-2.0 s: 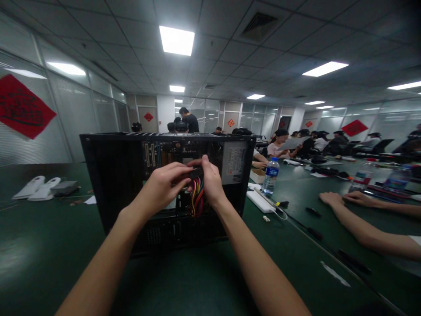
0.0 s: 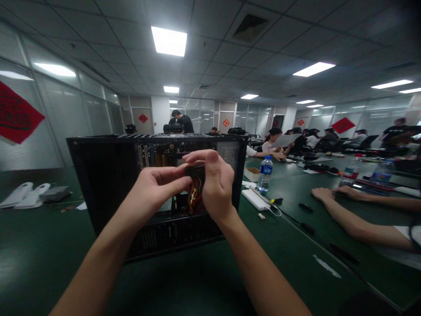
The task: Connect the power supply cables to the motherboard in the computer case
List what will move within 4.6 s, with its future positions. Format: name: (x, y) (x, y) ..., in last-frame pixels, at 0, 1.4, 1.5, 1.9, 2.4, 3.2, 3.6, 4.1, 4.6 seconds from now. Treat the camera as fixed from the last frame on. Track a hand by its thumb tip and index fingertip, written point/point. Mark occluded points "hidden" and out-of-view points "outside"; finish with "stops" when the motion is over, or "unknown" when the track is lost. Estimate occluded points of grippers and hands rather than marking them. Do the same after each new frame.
multicolored power cable bundle with black connector: (195, 188) (195, 193) (196, 194) (193, 196) (195, 196) (196, 196) (195, 197) (176, 181) (179, 182)
left hand: (199, 183)/(199, 174) (203, 180)/(204, 177) (203, 180)/(204, 179) (206, 181)/(208, 169) (206, 182)/(206, 182) (207, 182)/(206, 186) (205, 180)/(205, 182) (178, 160)/(180, 162) (187, 164)/(185, 157)
right hand: (215, 154)/(192, 165) (228, 155)/(202, 175) (227, 156)/(202, 174) (226, 159)/(199, 176) (228, 160)/(201, 177) (228, 158)/(202, 177) (223, 158)/(198, 175) (196, 169)/(175, 161) (191, 172)/(180, 166)

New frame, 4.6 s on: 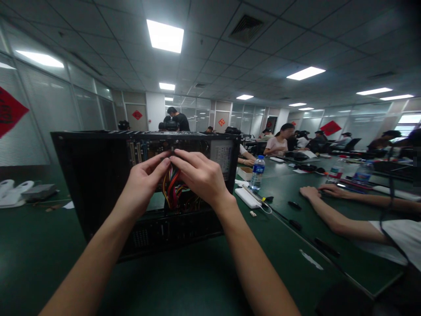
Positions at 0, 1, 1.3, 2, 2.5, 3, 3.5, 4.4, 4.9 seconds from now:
multicolored power cable bundle with black connector: (171, 180) (171, 184) (176, 195) (174, 199) stops
left hand: (180, 162)/(178, 154) (171, 173)/(174, 167) (174, 188)/(178, 186) (174, 194)/(179, 192) (174, 194)/(178, 193) (174, 194)/(179, 193) (173, 194)/(177, 191) (174, 191)/(176, 190) (176, 191)/(177, 191)
right hand: (184, 170)/(173, 163) (186, 176)/(180, 170) (193, 192)/(191, 192) (190, 198)/(188, 197) (189, 199)/(188, 198) (190, 199)/(187, 198) (189, 200)/(187, 200) (187, 197)/(185, 198) (186, 191)/(182, 192)

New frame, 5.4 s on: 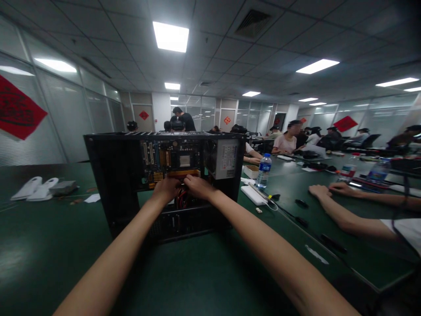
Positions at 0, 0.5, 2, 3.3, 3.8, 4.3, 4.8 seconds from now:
left hand: (185, 189)/(187, 187) (184, 187)/(185, 186) (185, 187)/(186, 190) (262, 289)/outside (220, 227)/(220, 233) (182, 192)/(184, 184) (184, 195)/(187, 190)

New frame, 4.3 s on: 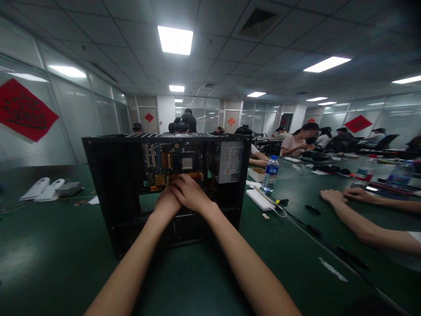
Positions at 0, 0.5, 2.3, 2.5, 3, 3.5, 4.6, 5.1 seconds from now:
multicolored power cable bundle with black connector: hidden hidden (181, 203) (180, 196) (187, 185) (189, 183) (190, 187) (188, 189)
left hand: (184, 195)/(186, 186) (186, 198)/(189, 193) (184, 190)/(184, 195) (183, 185)/(182, 189) (182, 183)/(184, 183) (189, 179)/(185, 169) (190, 187)/(188, 165) (186, 193)/(188, 169)
right hand: (177, 189)/(175, 188) (180, 189)/(177, 194) (190, 218)/(189, 218) (187, 200)/(185, 198) (195, 164)/(193, 161) (190, 166)/(185, 157) (192, 173)/(181, 158) (184, 187)/(183, 155)

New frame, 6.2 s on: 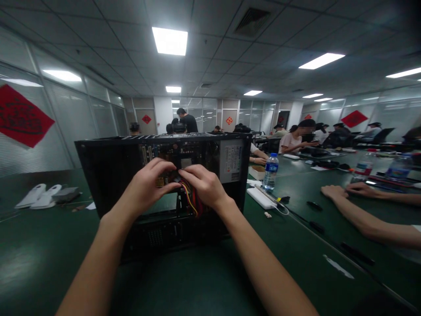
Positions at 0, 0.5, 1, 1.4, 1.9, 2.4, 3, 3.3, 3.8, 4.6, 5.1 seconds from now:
multicolored power cable bundle with black connector: (187, 192) (189, 189) (187, 197) (185, 197) (186, 196) (184, 197) (184, 199) (184, 199) (185, 202) (190, 207) (187, 195)
left hand: (186, 186)/(182, 173) (185, 181)/(187, 179) (185, 189)/(187, 188) (184, 195)/(191, 191) (186, 194)/(186, 191) (182, 194)/(188, 192) (185, 196)/(189, 195) (185, 193)/(187, 194) (189, 198)/(191, 194) (193, 208)/(200, 207) (183, 199)/(193, 193)
right hand: (191, 180)/(182, 177) (201, 177)/(195, 177) (204, 191)/(200, 189) (201, 194)/(198, 190) (201, 194)/(199, 191) (200, 195)/(198, 192) (200, 196)/(198, 192) (199, 198)/(197, 194) (198, 205)/(198, 202) (201, 211)/(199, 207) (201, 185)/(197, 185)

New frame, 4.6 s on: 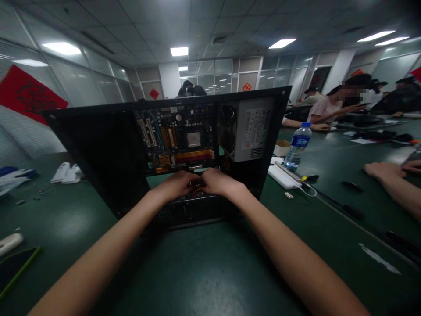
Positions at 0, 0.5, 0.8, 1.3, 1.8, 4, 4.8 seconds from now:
multicolored power cable bundle with black connector: (197, 187) (193, 175) (197, 170) (193, 173) (189, 181) stops
left hand: (201, 189)/(209, 187) (189, 180)/(200, 173) (188, 174)/(196, 168) (191, 171)/(193, 166) (188, 172)/(191, 169) unknown
right hand: (209, 191)/(208, 187) (208, 164)/(204, 164) (212, 163)/(203, 161) (206, 164)/(200, 162) (201, 176)/(199, 176) (204, 178)/(204, 178) (203, 178)/(200, 178)

